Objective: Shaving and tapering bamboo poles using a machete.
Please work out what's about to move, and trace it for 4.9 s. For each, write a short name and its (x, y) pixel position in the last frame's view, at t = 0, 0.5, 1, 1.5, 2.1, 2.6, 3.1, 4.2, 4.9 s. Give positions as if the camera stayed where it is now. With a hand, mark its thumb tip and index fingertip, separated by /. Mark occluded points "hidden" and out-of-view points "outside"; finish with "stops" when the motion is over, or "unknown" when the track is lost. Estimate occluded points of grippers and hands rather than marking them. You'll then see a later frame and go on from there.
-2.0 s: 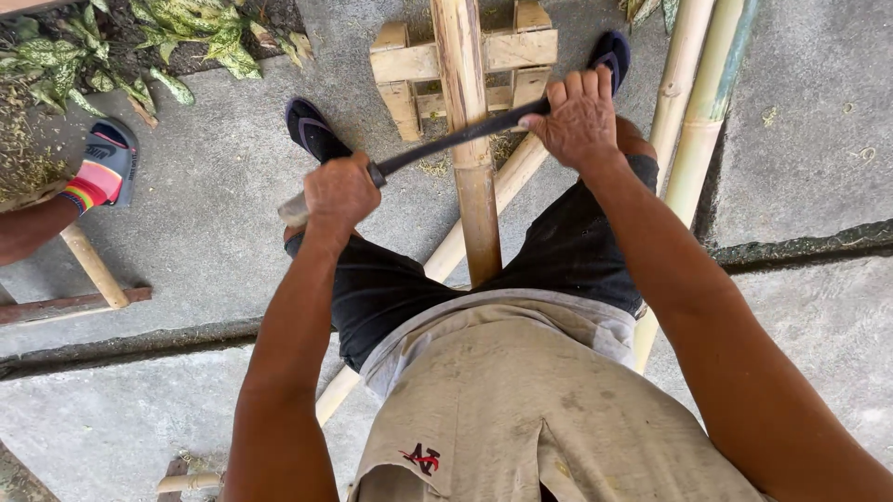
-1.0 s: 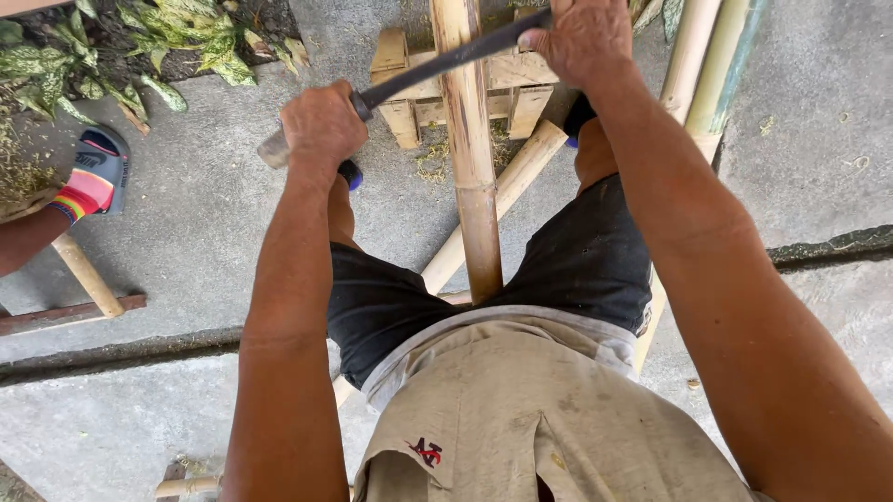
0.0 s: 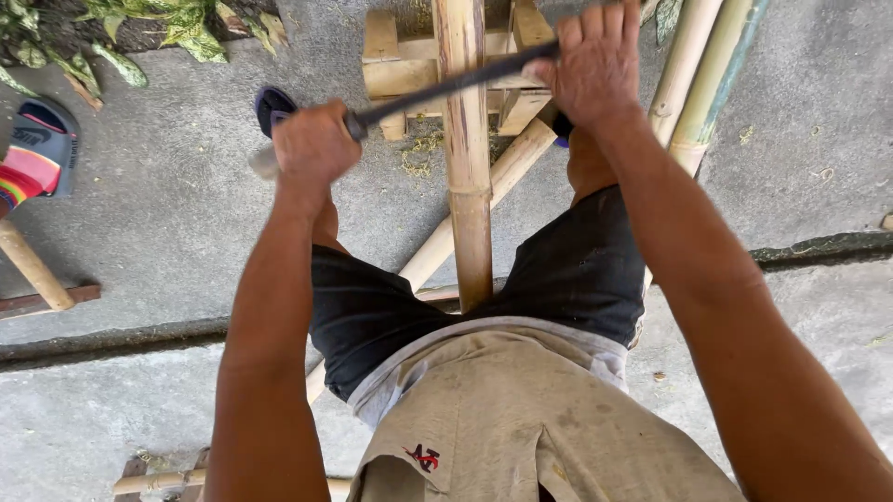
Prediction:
machete with wooden handle: (421, 96) (421, 61) (438, 168) (410, 60) (430, 106) (433, 154) (433, 150) (432, 165) (434, 158)
left hand: (350, 124)/(340, 123) (344, 101)/(332, 87) (362, 188)/(359, 189) (348, 102)/(327, 102) (357, 141)/(347, 139) (359, 175)/(356, 173) (351, 181)/(349, 176) (352, 183)/(351, 179) (364, 189)/(354, 185)

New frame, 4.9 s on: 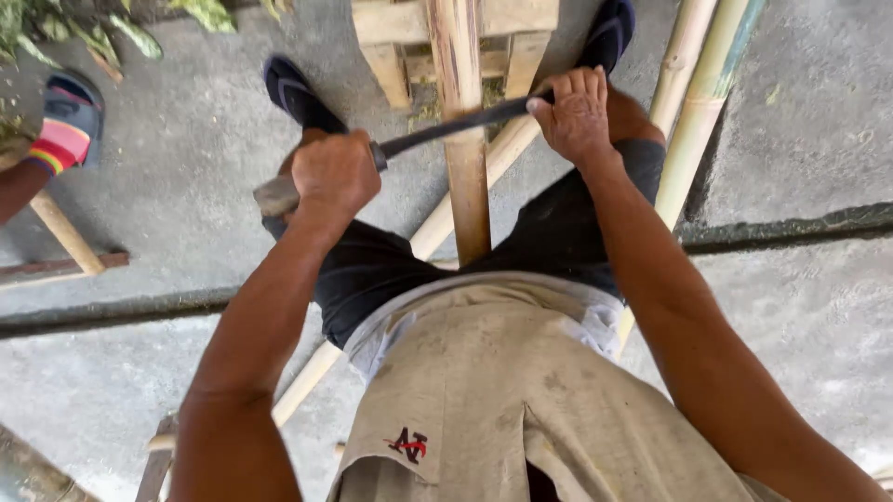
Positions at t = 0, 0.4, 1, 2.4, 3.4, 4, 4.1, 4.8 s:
machete with wooden handle: (437, 131) (430, 123) (435, 120) (433, 143) (426, 152) (420, 143) (422, 128) (421, 107)
left hand: (365, 163)/(355, 158) (363, 155)/(359, 148) (361, 148)/(357, 144) (355, 174)/(351, 165) (354, 184)/(355, 175) (348, 155)/(345, 148) (350, 157)/(346, 151) (356, 129)/(345, 130)
right hand: (530, 101)/(553, 86) (532, 100)/(549, 92) (535, 88)/(561, 73) (528, 122)/(545, 120) (527, 124)/(547, 105) (525, 99)/(545, 90) (527, 107)/(546, 106) (531, 84)/(554, 80)

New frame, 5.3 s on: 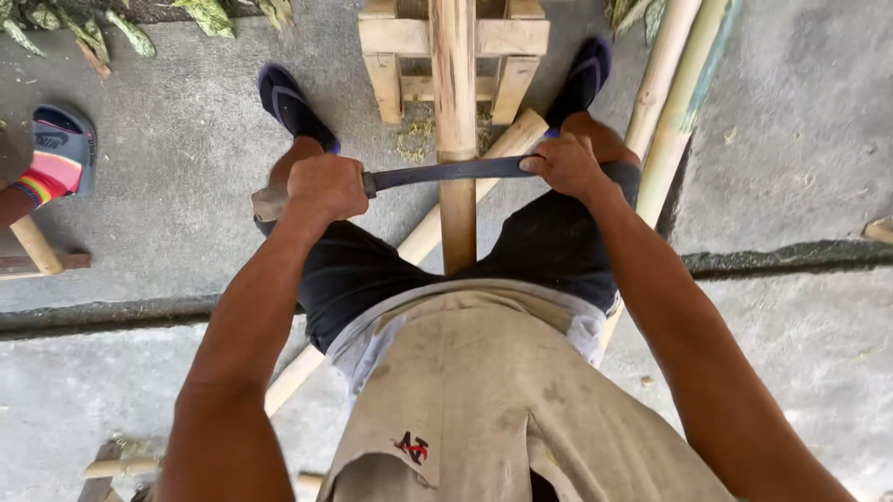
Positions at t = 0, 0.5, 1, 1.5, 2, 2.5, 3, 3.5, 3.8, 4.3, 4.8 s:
machete with wooden handle: (428, 173) (430, 178) (433, 186) (369, 35) (294, 61) (415, 52) (429, 3) (432, 33) outside outside outside
left hand: (354, 168)/(351, 164) (370, 230)/(365, 207) (375, 252)/(361, 221) (377, 198)/(357, 188) (361, 181)/(357, 176) (344, 112)/(331, 108) (345, 29)/(338, 27) (345, 52)/(339, 54) (350, 17)/(343, 13) (351, 12)/(344, 7) (345, 26)/(343, 23)
right hand: (535, 131)/(554, 136) (514, 137)/(521, 122) (518, 151)/(530, 136) (447, 138)/(459, 84) outside outside outside outside outside outside outside

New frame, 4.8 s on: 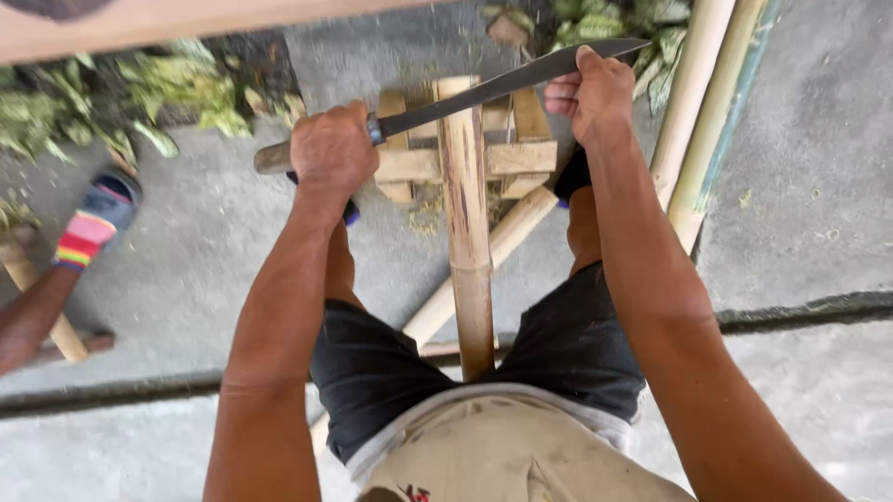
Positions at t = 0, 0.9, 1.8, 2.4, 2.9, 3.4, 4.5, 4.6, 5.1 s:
machete with wooden handle: (448, 106) (444, 171) (446, 107) (448, 78) (440, 200) (425, 164) (433, 165) (425, 182) (408, 186)
left hand: (362, 140)/(359, 137) (361, 174)/(354, 181) (365, 138)/(357, 134) (368, 110)/(360, 103) (370, 217)/(364, 216) (352, 196)/(349, 197) (365, 214)/(359, 217) (362, 221)/(355, 223) (338, 219)/(334, 223)
right hand: (586, 58)/(566, 74) (577, 129)/(559, 138) (589, 66)/(569, 78) (604, 21)/(585, 34) (560, 146)/(545, 146) (537, 104)/(514, 113) (525, 79)/(504, 93) (524, 97)/(502, 105) (500, 115)/(487, 126)

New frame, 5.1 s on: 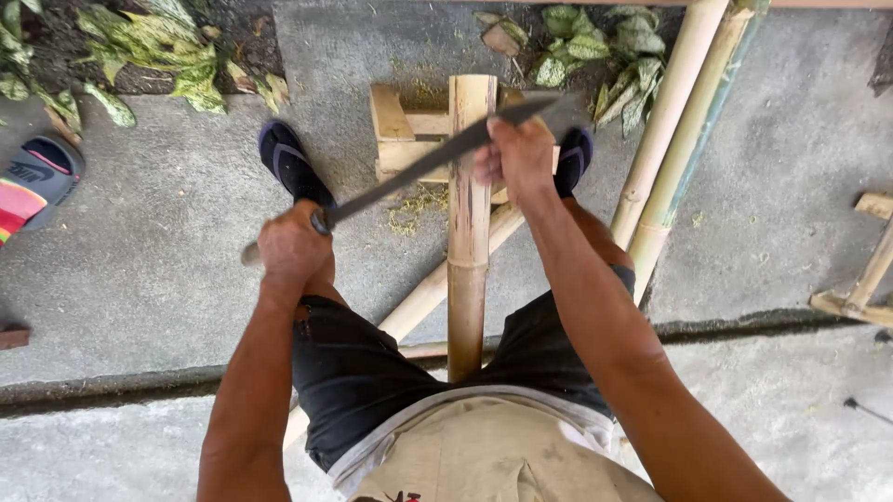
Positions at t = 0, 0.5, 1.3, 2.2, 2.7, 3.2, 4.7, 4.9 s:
machete with wooden handle: (399, 181) (365, 153) (368, 183) (322, 147) (393, 281) (390, 322) (388, 255) (388, 259)
shaved bamboo pole: (469, 229) (469, 229) (469, 229) (469, 229) (469, 229) (482, 236) (480, 249) (481, 250)
left hand: (319, 213)/(314, 218) (285, 188)/(282, 181) (286, 203)/(283, 194) (295, 252)/(281, 232) (320, 368)/(303, 359) (376, 413)/(347, 402) (432, 330)/(426, 329) (434, 334)/(428, 332)
right hand: (498, 114)/(485, 124) (488, 127)/(474, 143) (488, 120)/(475, 146) (442, 151)/(447, 104) (486, 307)/(490, 291) (467, 326)/(491, 292) (452, 324)/(489, 297) (456, 329)/(485, 296)

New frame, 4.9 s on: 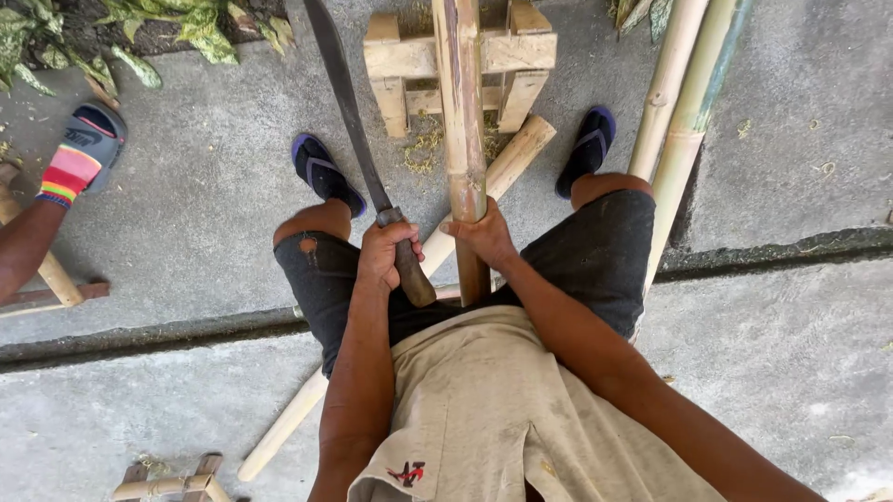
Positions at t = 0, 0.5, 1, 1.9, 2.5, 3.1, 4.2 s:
machete with wooden handle: (360, 145) (373, 161) (380, 162) (267, 199) (362, 307) (431, 376) (434, 308)
left hand: (413, 228)/(408, 228) (421, 229)/(416, 230) (423, 231)/(421, 233) (350, 270)/(349, 266) (348, 401)/(329, 378) (374, 420)/(362, 386) (397, 325)/(375, 330)
right hand: (442, 230)/(477, 203) (450, 227)/(467, 200) (451, 233)/(473, 208) (496, 240)/(504, 207) (570, 274)/(581, 248) (550, 347)/(566, 332) (527, 294)/(542, 282)

